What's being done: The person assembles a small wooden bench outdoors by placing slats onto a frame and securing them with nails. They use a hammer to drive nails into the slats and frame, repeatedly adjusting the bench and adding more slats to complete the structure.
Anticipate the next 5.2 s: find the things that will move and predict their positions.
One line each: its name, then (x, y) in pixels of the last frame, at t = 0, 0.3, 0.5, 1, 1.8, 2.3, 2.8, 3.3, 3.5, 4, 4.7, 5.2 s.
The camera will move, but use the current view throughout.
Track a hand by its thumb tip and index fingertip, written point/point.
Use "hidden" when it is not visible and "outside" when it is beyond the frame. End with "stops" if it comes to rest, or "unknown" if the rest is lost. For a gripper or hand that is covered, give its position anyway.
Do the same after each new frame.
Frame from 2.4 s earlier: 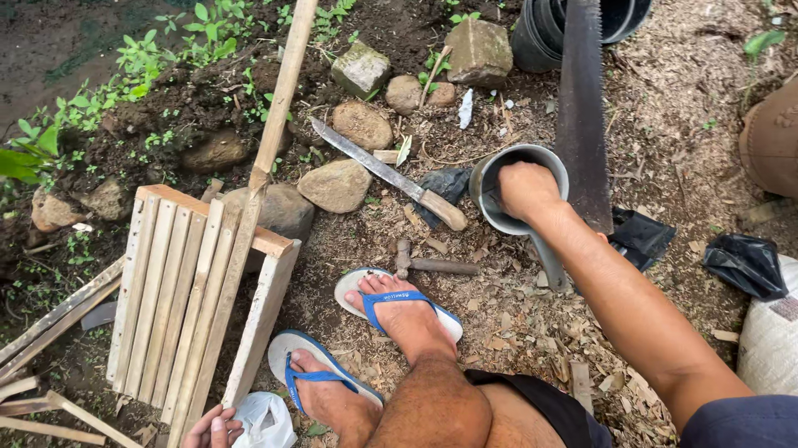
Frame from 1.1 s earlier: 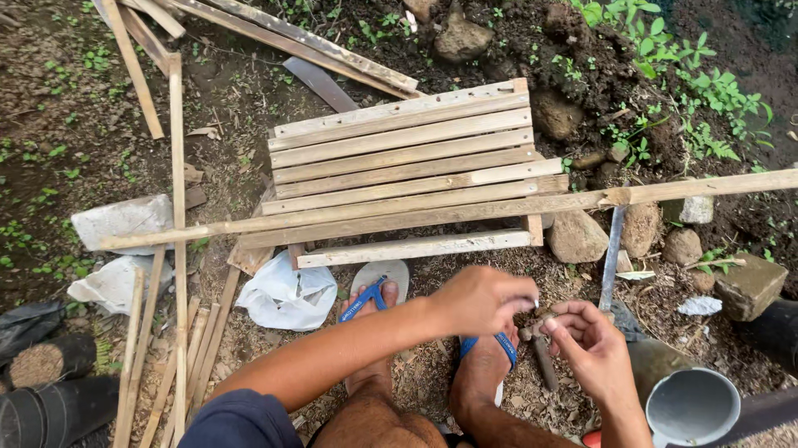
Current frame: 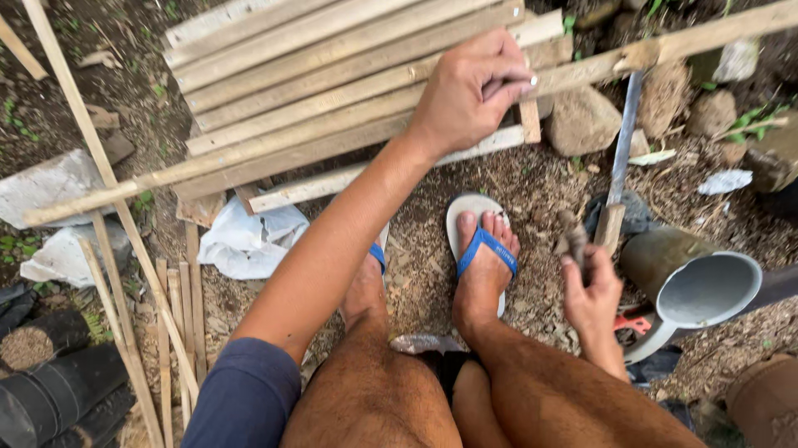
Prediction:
hammer: (579, 249) (624, 175) (615, 127) (572, 99) (603, 98) (586, 110) (617, 105) (586, 112) (584, 112) (586, 111) (609, 106) (555, 115)
left hand: (528, 87)/(527, 83) (519, 84)/(490, 108) (519, 84)/(479, 110) (526, 86)/(524, 81) (532, 88)/(525, 82) (524, 87)/(517, 85) (527, 60)/(529, 36) (505, 174)/(484, 89) (503, 177)/(485, 88) (474, 138)/(487, 85) stops
right hand: (567, 257)/(574, 255) (616, 202)/(606, 198) (619, 149)/(611, 141) (592, 136)/(589, 89) (606, 127)/(621, 78) (596, 129)/(604, 85) (617, 133)/(635, 91) (588, 138)/(590, 118) (588, 142)/(592, 111) (594, 139)/(608, 96) (600, 138)/(622, 92) (587, 148)/(603, 99)

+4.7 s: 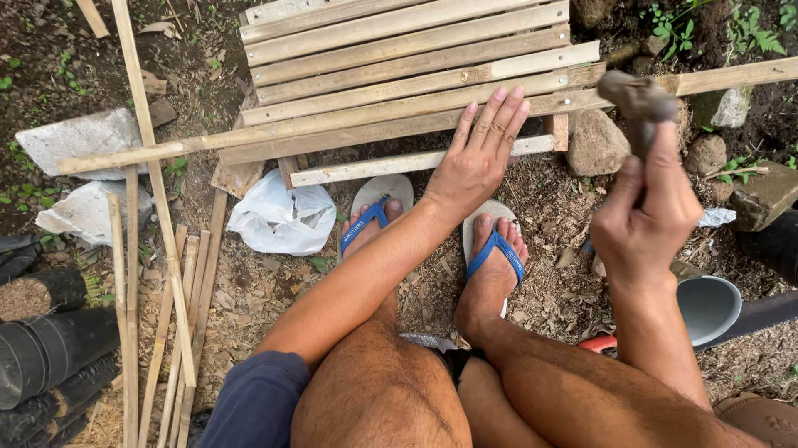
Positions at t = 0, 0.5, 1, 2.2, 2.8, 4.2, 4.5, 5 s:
hammer: (641, 122) (590, 128) (652, 136) (627, 119) (593, 121) (560, 222) stops
left hand: (503, 145)/(524, 100) (499, 146)/(524, 101) (499, 144)/(522, 100) (502, 146)/(521, 99) (501, 150)/(520, 99) (276, 142)/(278, 142) (268, 146)/(271, 142) (197, 252)/(182, 249)
right hand: (625, 153)/(650, 113) (611, 162)/(630, 120) (618, 160)/(640, 124) (617, 153)/(643, 111) (599, 161)/(617, 127) (553, 118)/(542, 129) (573, 140)/(560, 140) (542, 139)/(554, 131)

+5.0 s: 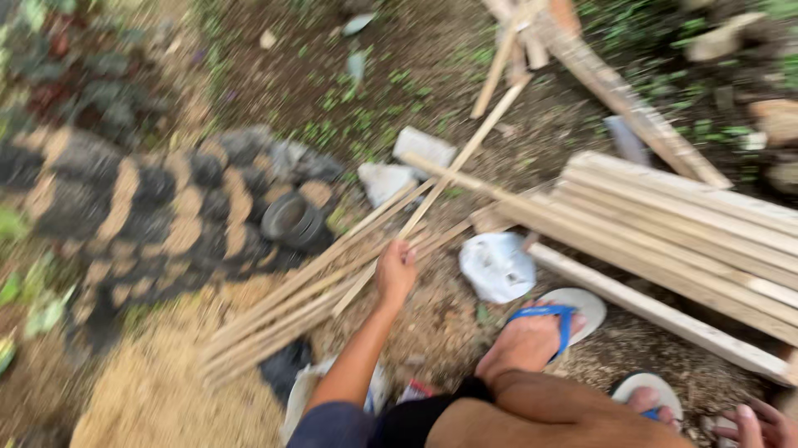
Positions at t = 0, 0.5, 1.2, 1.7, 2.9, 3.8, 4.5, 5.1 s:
thin pale bamboo slat: (434, 193) (432, 195) (301, 322) (509, 301) (578, 273) (558, 262) (595, 281) (602, 287)
left hand: (413, 252)/(407, 244) (382, 275)/(365, 250) (220, 384)/(191, 384) (358, 298)/(338, 281) (519, 244)/(515, 245) (513, 247)/(510, 248) (515, 247)/(511, 246) (517, 242)/(518, 246)
right hand: (743, 390)/(756, 395) (717, 376)/(742, 383) (692, 366)/(722, 355) outside outside outside outside outside

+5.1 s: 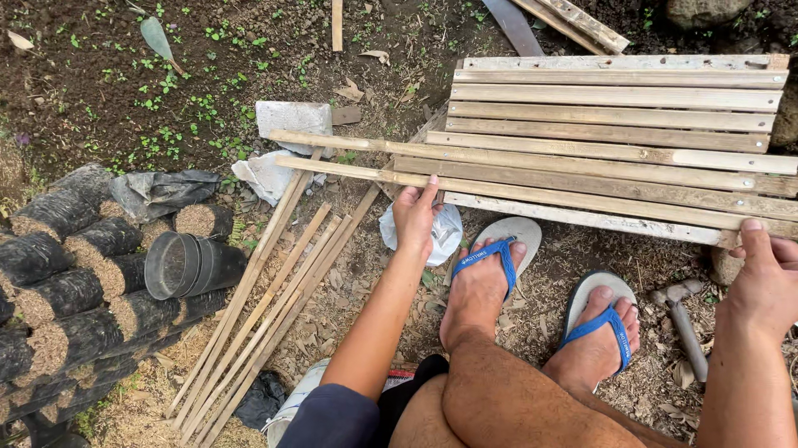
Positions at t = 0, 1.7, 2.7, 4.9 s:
thin pale bamboo slat: (530, 197) (506, 170) (451, 233) (436, 259)
dark brown weathered slat: (561, 25) (561, 25) (561, 25) outside
left hand: (432, 179)/(436, 183) (289, 244)/(269, 224) (365, 216)/(354, 205) (397, 13)/outside
right hand: (748, 231)/(749, 236) (722, 232)/(731, 239) (725, 259)/(725, 255) (657, 246)/(662, 226)

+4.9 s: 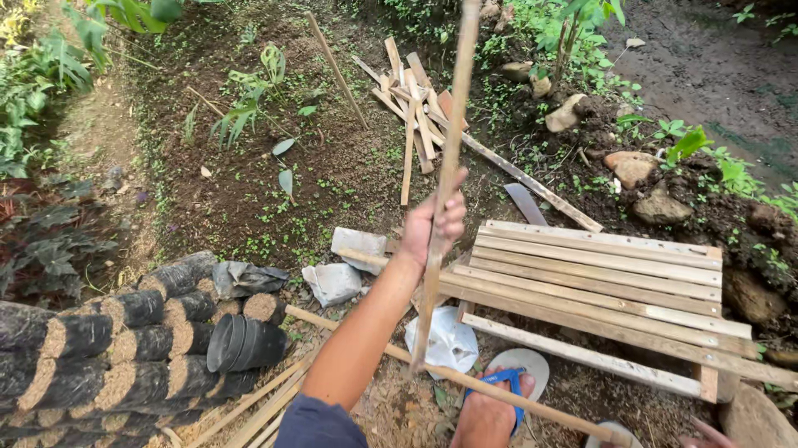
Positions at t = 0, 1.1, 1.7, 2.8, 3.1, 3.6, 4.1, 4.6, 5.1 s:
dark brown weathered slat: (446, 187) (635, 370) (629, 370) (472, 254) (592, 335) (553, 355) (561, 358) (569, 349) (563, 350)
left hand: (443, 194)/(464, 176) (448, 313)/(442, 307) (444, 312)/(439, 308) (462, 211)/(486, 203) (601, 327)/(596, 324) (549, 344)/(548, 333) (454, 333)/(452, 339) (453, 315)/(452, 320) (452, 309)/(449, 316)
right hand: (676, 418)/(680, 399) (752, 395)/(750, 408) (746, 401)/(744, 415) (618, 445)/(612, 424) (762, 417)/(747, 393) (736, 404)/(752, 418) (730, 410)/(770, 415) (729, 404)/(770, 408) (733, 411)/(772, 418)

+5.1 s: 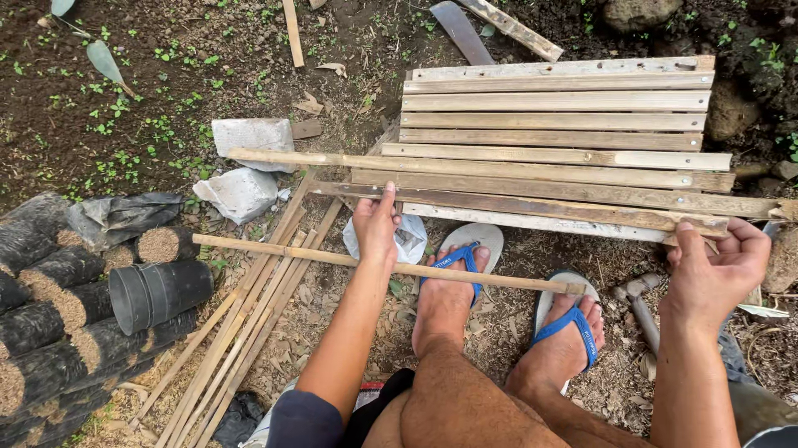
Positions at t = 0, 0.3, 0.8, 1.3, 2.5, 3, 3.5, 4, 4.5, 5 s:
dark brown weathered slat: (517, 205) (517, 207) (508, 207) (500, 207) (531, 208) (530, 207) (521, 206) (514, 207) (502, 206) (503, 207)
right hand: (683, 229)/(720, 228) (687, 227)/(726, 225) (685, 224)/(726, 225) (686, 223)/(721, 223) (665, 218)/(705, 207) (664, 214)/(702, 202) (667, 222)/(712, 218) stops

